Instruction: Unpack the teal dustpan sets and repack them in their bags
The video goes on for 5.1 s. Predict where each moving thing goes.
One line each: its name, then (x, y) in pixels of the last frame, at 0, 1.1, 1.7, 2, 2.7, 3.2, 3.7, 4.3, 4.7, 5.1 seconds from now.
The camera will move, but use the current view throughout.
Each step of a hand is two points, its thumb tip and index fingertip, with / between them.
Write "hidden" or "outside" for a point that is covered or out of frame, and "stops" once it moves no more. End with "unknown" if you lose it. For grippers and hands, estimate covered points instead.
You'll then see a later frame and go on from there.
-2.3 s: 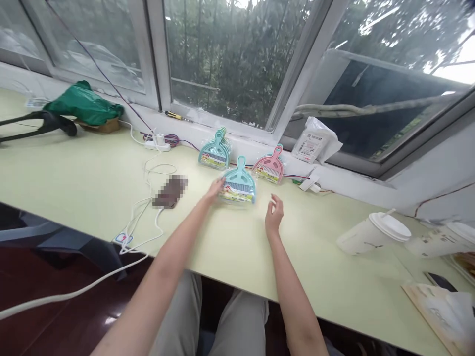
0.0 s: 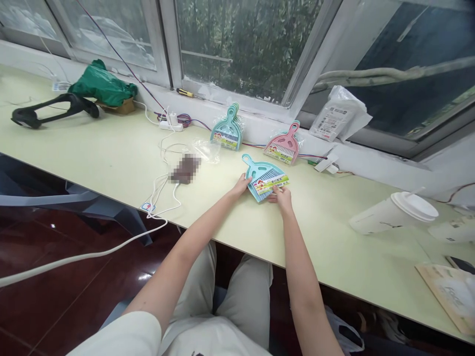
teal dustpan: (264, 179) (260, 181) (246, 185) (248, 187) (272, 187) (272, 197) (261, 177) (243, 170) (258, 178) (263, 178)
teal hand brush: (262, 176) (281, 190) (281, 199) (282, 198) (270, 190) (267, 198) (259, 176) (242, 168) (258, 176) (262, 174)
colorful paper label: (270, 184) (316, 210) (316, 210) (316, 210) (316, 210) (316, 210) (319, 217) (285, 192) (282, 184) (270, 186)
left hand: (254, 176)/(253, 174) (248, 170)/(252, 171) (233, 169)/(232, 169) (236, 173)/(235, 177) (254, 185)/(259, 185) (255, 183)/(261, 176) (252, 176)/(248, 172) (238, 167)/(232, 165) (253, 174)/(248, 174) (259, 184)/(250, 175)
right hand: (272, 185)/(274, 186) (289, 182)/(278, 182) (277, 192)/(281, 192) (279, 191)/(281, 191) (265, 189)/(262, 185) (264, 190)/(265, 189) (300, 193)/(310, 191) (273, 192)/(273, 187) (267, 180)/(274, 173) (261, 182)/(272, 171)

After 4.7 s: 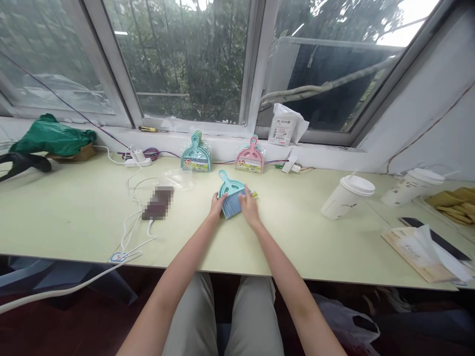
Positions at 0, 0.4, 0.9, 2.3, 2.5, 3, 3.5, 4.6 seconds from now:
teal dustpan: (232, 195) (236, 194) (235, 192) (247, 191) (244, 193) (237, 203) (237, 195) (240, 188)
teal hand brush: (232, 193) (234, 191) (233, 189) (245, 188) (241, 190) (233, 201) (234, 192) (238, 184)
colorful paper label: (252, 196) (241, 200) (238, 201) (251, 197) (249, 198) (243, 204) (241, 200) (245, 193)
clear plastic bag: (178, 179) (178, 179) (178, 179) (220, 195) (209, 190) (201, 186) (217, 180) (233, 181)
left hand: (226, 193)/(222, 193) (234, 201)/(225, 194) (232, 197)/(224, 188) (220, 200)/(217, 194) (210, 199)/(209, 196) (203, 193)/(204, 192) (222, 191)/(220, 184) (234, 195)/(235, 188)
right hand: (240, 195)/(245, 186) (235, 198)/(242, 186) (238, 199)/(241, 196) (251, 198)/(254, 194) (250, 201)/(251, 196) (244, 206)/(244, 201) (241, 202)/(243, 197) (244, 197)/(249, 192)

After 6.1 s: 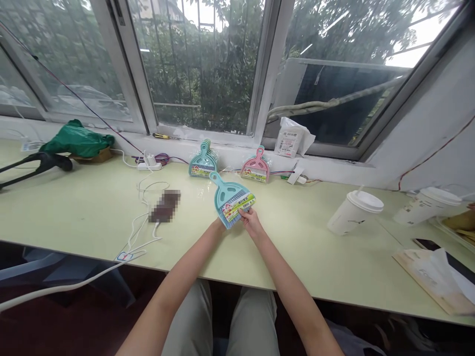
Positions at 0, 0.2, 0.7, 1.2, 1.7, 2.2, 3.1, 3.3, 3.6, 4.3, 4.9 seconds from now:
teal dustpan: (232, 201) (241, 197) (245, 196) (243, 196) (249, 192) (233, 198) (230, 197) (234, 198) (232, 203) (243, 199) (248, 196)
teal hand brush: (230, 197) (240, 193) (244, 192) (241, 192) (249, 188) (232, 194) (228, 193) (233, 194) (232, 200) (243, 195) (249, 192)
colorful paper label: (238, 207) (246, 204) (246, 207) (246, 203) (251, 200) (237, 206) (234, 201) (235, 203) (233, 207) (243, 206) (248, 203)
clear plastic bag: (230, 197) (239, 193) (244, 193) (242, 194) (247, 191) (233, 201) (231, 200) (234, 202) (232, 204) (243, 201) (248, 196)
right hand: (238, 209)/(240, 206) (244, 206)/(248, 203) (258, 202)/(258, 202) (259, 202)/(257, 200) (251, 204)/(253, 201) (239, 209)/(242, 206) (245, 219)/(245, 205) (251, 212)/(247, 200) (249, 213)/(244, 209) (255, 208)/(260, 197) (260, 207)/(266, 202)

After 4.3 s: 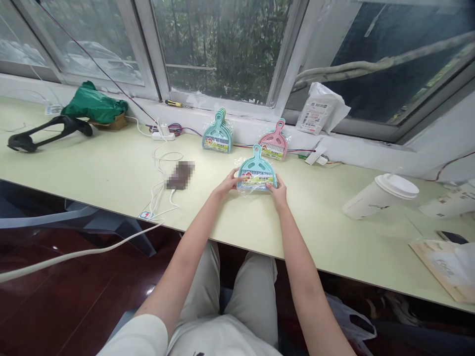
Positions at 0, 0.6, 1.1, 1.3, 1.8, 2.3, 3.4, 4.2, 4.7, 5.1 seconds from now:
teal dustpan: (257, 173) (262, 171) (264, 164) (269, 154) (272, 142) stops
teal hand brush: (257, 169) (263, 167) (265, 161) (270, 151) (273, 139) stops
colorful paper label: (256, 180) (261, 178) (262, 172) (266, 162) (269, 149) (266, 150) (271, 152) stops
clear plastic bag: (256, 175) (262, 171) (264, 164) (269, 154) (272, 142) stops
teal dustpan: (217, 136) (217, 136) (217, 136) (217, 136) (217, 136) (217, 136) (217, 137) (247, 173) (251, 167) (250, 173)
teal hand brush: (217, 133) (217, 133) (217, 133) (217, 133) (217, 133) (217, 133) (218, 133) (247, 169) (250, 163) (247, 170)
colorful paper label: (215, 145) (215, 145) (215, 145) (215, 145) (215, 145) (215, 145) (218, 146) (248, 179) (254, 172) (255, 176)
clear plastic bag: (217, 136) (217, 136) (217, 136) (217, 136) (217, 136) (217, 136) (217, 137) (247, 173) (250, 170) (243, 170)
left hand: (246, 178)/(242, 167) (247, 176)/(249, 173) (249, 168)/(249, 166) (253, 159)/(252, 158) (259, 149)/(257, 140) (248, 163)/(247, 157) (222, 131)/(216, 134) (241, 170)/(237, 165) (242, 168)/(238, 160) (233, 166)/(231, 170)
right hand: (268, 183)/(274, 173) (273, 182)/(280, 178) (278, 173)/(282, 172) (281, 163)/(283, 162) (281, 151)/(291, 143) (271, 158)/(276, 145) (245, 181)/(242, 174) (257, 177)/(254, 183) (258, 174)/(261, 176) (260, 178)/(265, 174)

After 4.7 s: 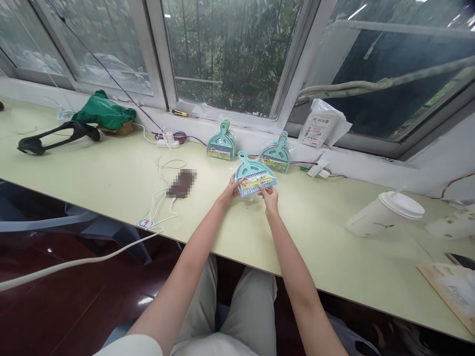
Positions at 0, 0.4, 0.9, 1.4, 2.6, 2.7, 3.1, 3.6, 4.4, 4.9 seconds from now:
teal dustpan: (254, 178) (253, 184) (265, 183) (253, 179) (258, 198) (254, 197) (238, 193) (242, 193) (262, 202) (267, 200)
teal hand brush: (252, 174) (250, 181) (263, 180) (251, 175) (259, 191) (274, 193) (274, 200) (275, 199) (259, 203) (263, 197)
colorful paper label: (256, 183) (258, 187) (268, 186) (258, 183) (315, 201) stops
clear plastic bag: (253, 181) (246, 181) (198, 159) stops
left hand: (244, 179)/(241, 171) (236, 176)/(234, 181) (211, 171)/(204, 166) (247, 182)/(241, 177) (252, 185)/(253, 191) unknown
right hand: (261, 185)/(264, 187) (263, 189)/(268, 186) (272, 189)/(276, 187) (257, 188)/(266, 184) (269, 185)/(264, 191) (275, 183)/(268, 189) (283, 192)/(280, 196) (275, 194)/(278, 194) (252, 197)/(253, 197) (260, 192)/(262, 191)

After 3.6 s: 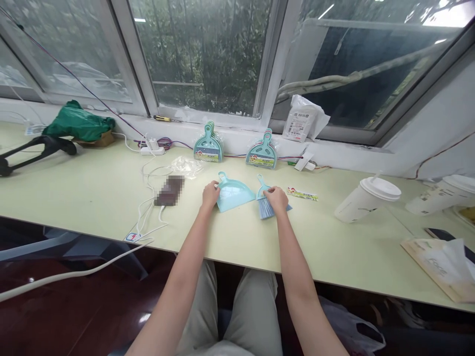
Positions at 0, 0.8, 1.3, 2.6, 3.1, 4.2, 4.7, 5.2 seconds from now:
teal dustpan: (234, 195) (253, 201) (258, 199) (239, 183) (240, 183) (245, 181) (249, 180) (252, 179)
teal hand brush: (266, 197) (251, 202) (254, 197) (237, 181) (237, 180) (242, 178) (247, 177) (250, 176)
colorful paper label: (303, 195) (303, 195) (303, 195) (250, 184) (244, 189) (251, 185) (253, 183) (256, 182)
clear plastic bag: (186, 167) (186, 167) (186, 167) (186, 167) (186, 167) (186, 167) (183, 168) (221, 189)
left hand: (220, 188)/(221, 186) (239, 196)/(241, 197) (239, 190)/(241, 181) (234, 182)/(232, 183) (239, 189)/(234, 183) (218, 179)/(218, 175) (210, 181)/(205, 170) (209, 186)/(212, 185)
right hand: (265, 192)/(268, 192) (243, 198)/(244, 197) (250, 191)/(252, 191) (253, 185)/(254, 179) (241, 192)/(243, 184) (250, 189)/(255, 185) (253, 189)/(257, 184) (256, 188)/(261, 184)

